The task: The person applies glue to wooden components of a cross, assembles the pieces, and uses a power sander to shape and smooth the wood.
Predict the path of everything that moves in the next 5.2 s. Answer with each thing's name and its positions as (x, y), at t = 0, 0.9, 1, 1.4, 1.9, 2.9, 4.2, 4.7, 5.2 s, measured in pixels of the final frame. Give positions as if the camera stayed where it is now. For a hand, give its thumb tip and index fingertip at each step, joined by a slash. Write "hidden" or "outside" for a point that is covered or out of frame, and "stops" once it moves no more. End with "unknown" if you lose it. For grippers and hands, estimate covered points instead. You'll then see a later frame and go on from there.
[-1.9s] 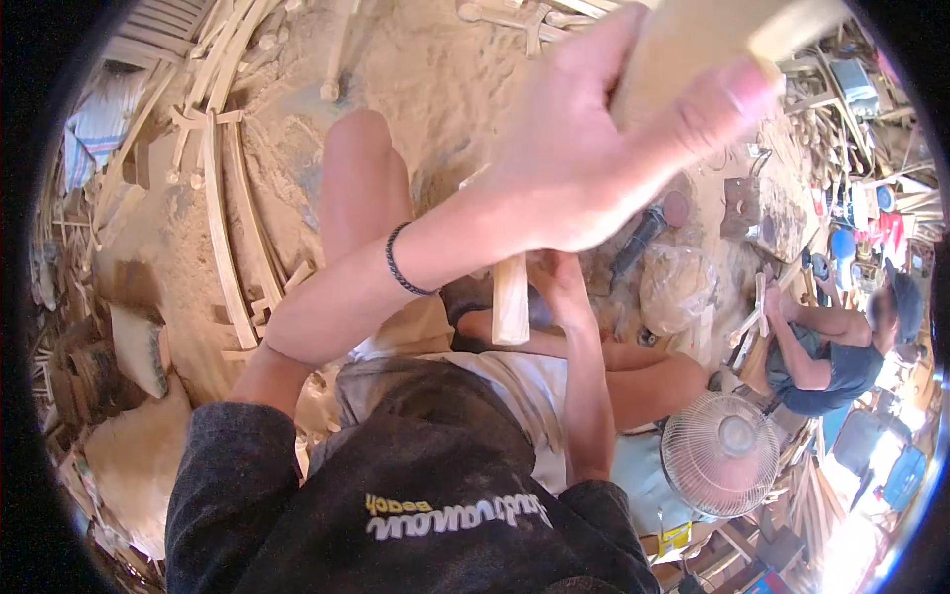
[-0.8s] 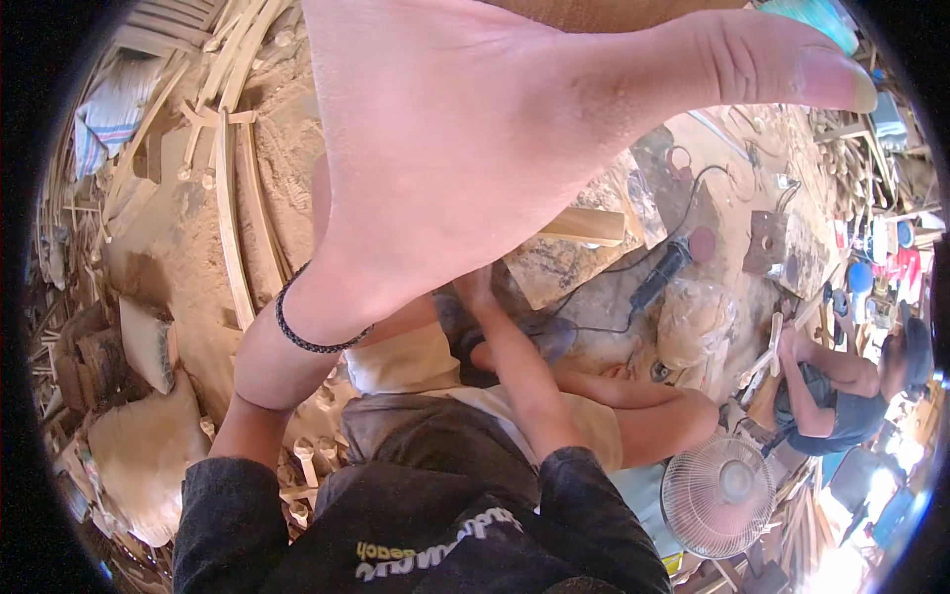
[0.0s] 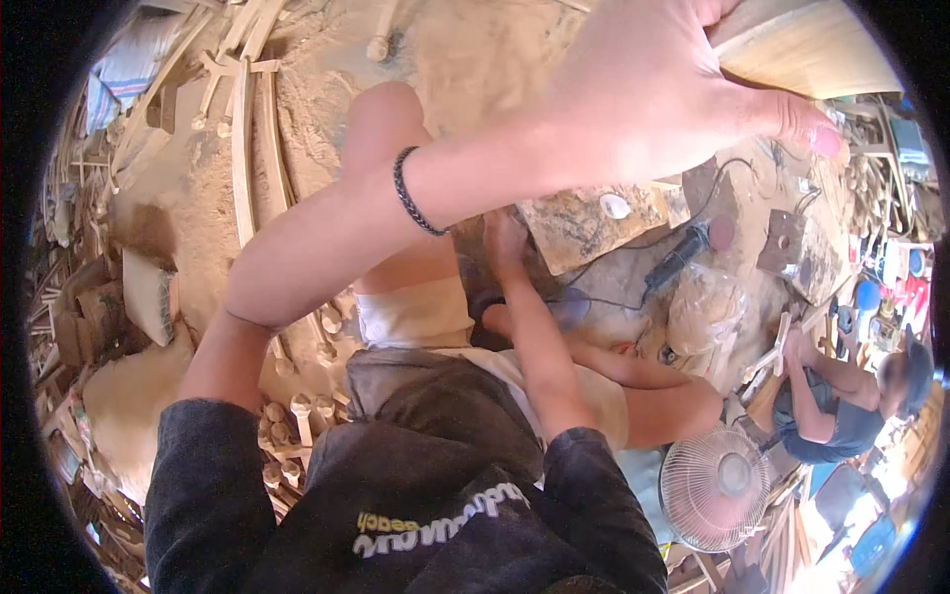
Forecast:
wooden sword with crossguard: (787, 48) (767, 167) (763, 176) (746, 138) (611, 80) (762, 130) (781, 158) (795, 181) (799, 187)
small white glue bottle: (615, 206) (615, 206) (615, 206) (615, 206) (615, 206) (615, 206) (679, 288) (698, 303) (721, 321)
left hand: (863, 159)/(823, 94) (716, 316)/(731, 201) (692, 315)/(723, 212) (706, 276)/(712, 183) (731, 284)/(736, 209) (767, 178)/(785, 121) (772, 227)/(799, 165) (777, 254)/(807, 195) (784, 259)/(813, 203)
right hand: (488, 217)/(491, 214) (464, 188)/(466, 178) (461, 190)/(460, 185) (472, 230)/(469, 234) (593, 241)/(594, 245) (594, 247)/(643, 223) (644, 275)/(663, 258) (647, 274)/(661, 250) (649, 277)/(659, 249)

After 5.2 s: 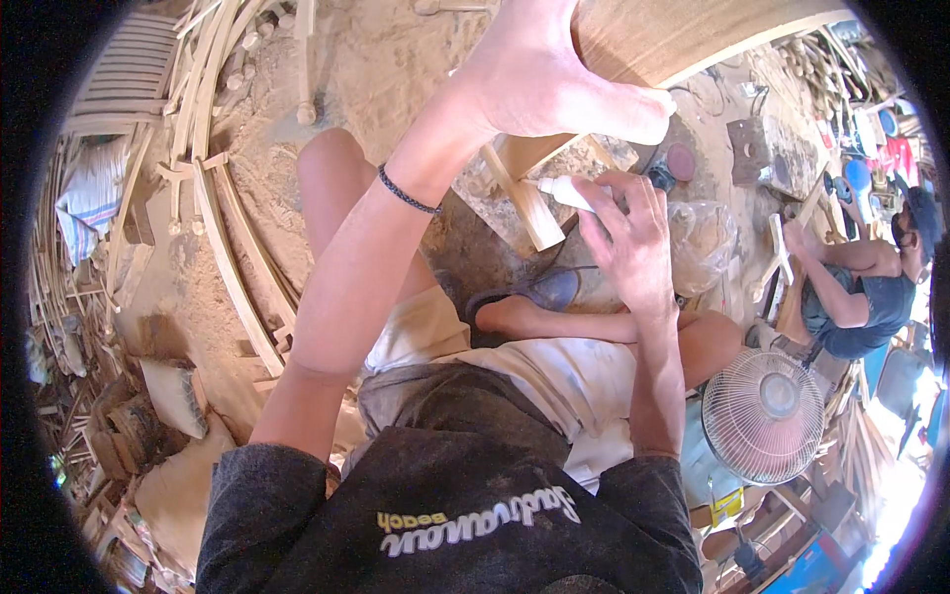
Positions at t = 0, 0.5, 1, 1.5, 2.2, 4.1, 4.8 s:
wooden sword with crossguard: (631, 45) (616, 43) (574, 39) (498, 88) outside (499, 73) (377, 93)
small white glue bottle: (568, 192) (587, 191) (584, 179) (550, 170) hidden hidden hidden
left hand: (656, 117)/(660, 51) (643, 112)/(657, 29) (601, 104)/outside (573, 45)/outside (600, 6)/outside outside (336, 17)/(313, 24)
right hand: (590, 218)/(581, 185) (590, 219)/(584, 185) (573, 193)/(587, 181) (450, 245)/(452, 233) (535, 197)/(554, 180) (646, 286)/(645, 286) (631, 281)/(635, 284)

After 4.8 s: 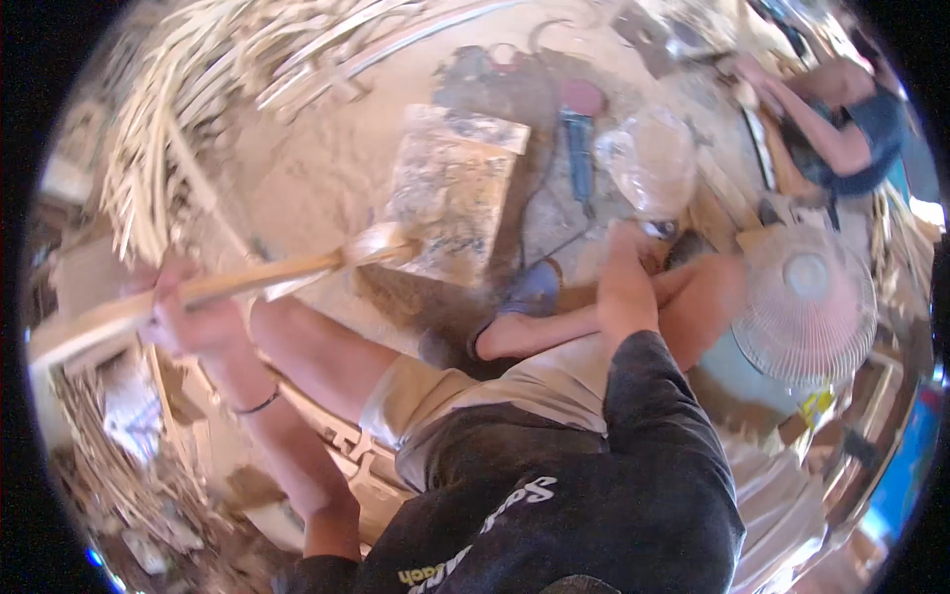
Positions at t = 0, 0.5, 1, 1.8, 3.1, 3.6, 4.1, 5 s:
wooden sword with crossguard: (237, 282) (181, 291) (160, 390) (150, 472) (406, 230) (384, 216) (400, 329) (400, 315)
blue angle grinder with sanding disc: (579, 148) (574, 144) (581, 125) (671, 231) (490, 362) (459, 367) (492, 341) (474, 363)
left hand: (175, 262)/(168, 276) (207, 267)/(175, 246) (128, 452)/(81, 397) (80, 466)/(78, 437) (536, 286)/(426, 136) (483, 276)/(391, 161) (473, 239)/(412, 130) (476, 194)/(393, 123)
right hand: (620, 236)/(626, 235) (565, 161)/(597, 162) (576, 124)/(573, 124) (707, 120)/(680, 96) (543, 290)/(498, 208) (532, 291)/(481, 214) (544, 274)/(495, 195) (530, 288)/(478, 219)

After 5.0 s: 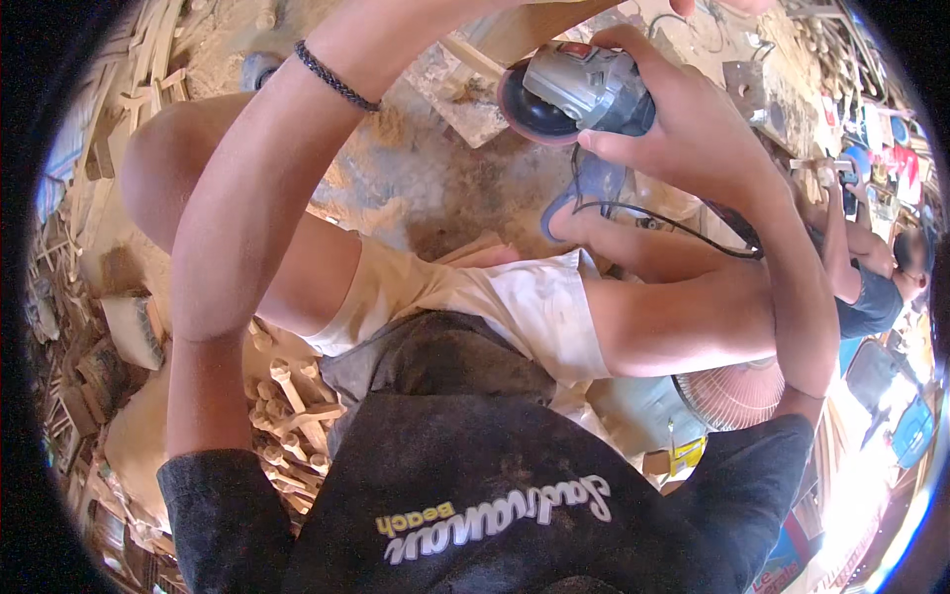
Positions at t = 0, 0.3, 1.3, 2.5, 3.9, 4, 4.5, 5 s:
wooden sword with crossguard: (527, 27) (525, 24) (543, 27) (351, 71) (345, 36) (330, 51) (337, 74) (305, 52)
blue angle grinder with sanding disc: (616, 104) (635, 84) (648, 90) (486, 153) (608, 149) (593, 144) (472, 151) (545, 140)
right hand: (596, 135)/(594, 50) (611, 107)/(618, 29) (618, 96)/(642, 31) (459, 159)/(506, 110) (597, 100)/(652, 109) (580, 103)/(638, 106) (442, 148)/(485, 103) (562, 109)/(621, 106)

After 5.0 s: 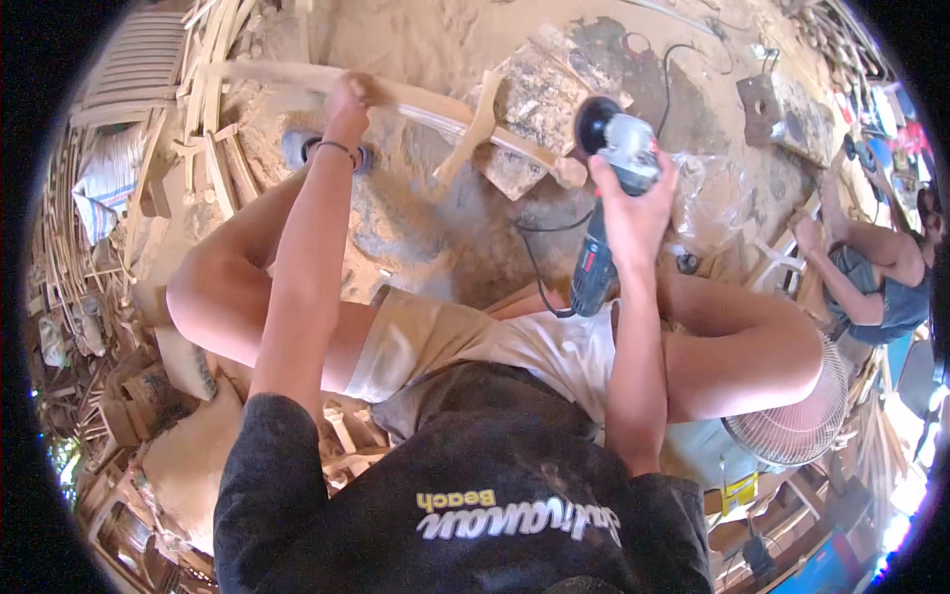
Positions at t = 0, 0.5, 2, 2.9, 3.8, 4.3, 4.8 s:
wooden sword with crossguard: (416, 104) (482, 97) (367, 10) (389, 18) (406, 20) (425, 11) (455, 12)
blue angle grinder with sanding disc: (616, 200) (733, 248) (600, 40) (579, 46) (568, 44) (616, 38) (614, 31)
left hand: (403, 79)/(391, 80) (625, 227)/(633, 165) (308, 204)/(382, 89) (317, 244)/(390, 102) (332, 247)/(399, 101) (338, 243)/(417, 101) (350, 267)/(437, 116)
right hand: (629, 172)/(681, 170) (765, 196)/(778, 201) (561, 72)/outside (544, 76)/outside (528, 77)/outside (563, 65)/outside (570, 58)/outside

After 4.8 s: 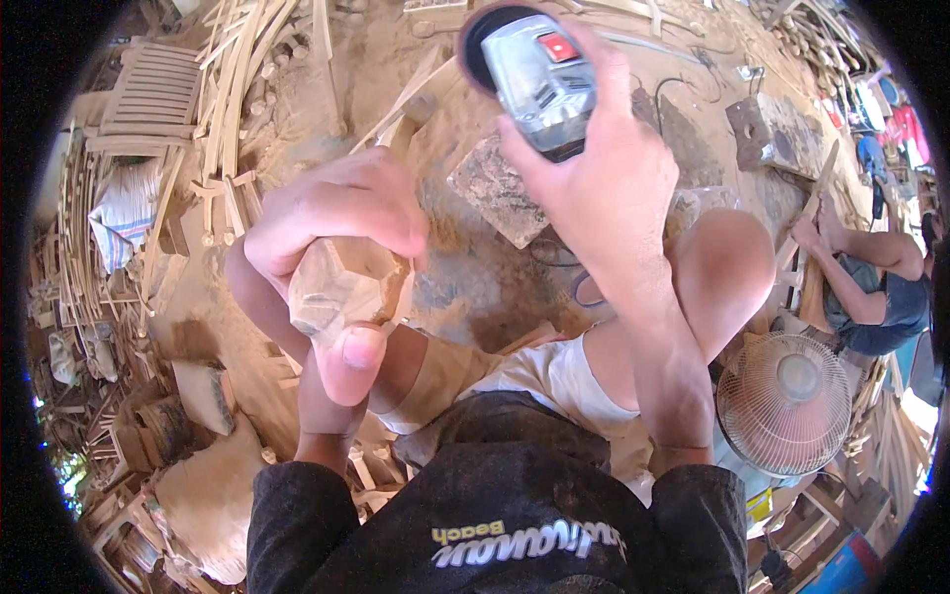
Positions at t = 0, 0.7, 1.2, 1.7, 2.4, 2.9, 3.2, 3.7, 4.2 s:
wooden sword with crossguard: (389, 140) (315, 143) (327, 147) (342, 137) (359, 131) (373, 134) (362, 132) (344, 141) (396, 141)
blue angle grinder with sanding disc: (543, 92) (508, 103) (498, 110) (482, 123) (513, 113) (506, 99) (478, 115) (497, 111) (595, 96)
left hand: (355, 407)/(393, 246) (330, 274)/(251, 209) (421, 299)/(335, 232) (394, 319)/(315, 231) (429, 307)/(345, 223) (442, 302)/(352, 231) (416, 300)/(333, 233) (458, 315)/(361, 239) (504, 302)/(456, 253)
right hand: (505, 127)/(570, 32) (455, 139)/(531, 18) (471, 150)/(520, 47) (466, 169)/(504, 67) (481, 151)/(525, 51) (475, 137)/(524, 40) (467, 156)/(513, 57) (468, 152)/(518, 54) (555, 122)/(631, 49)

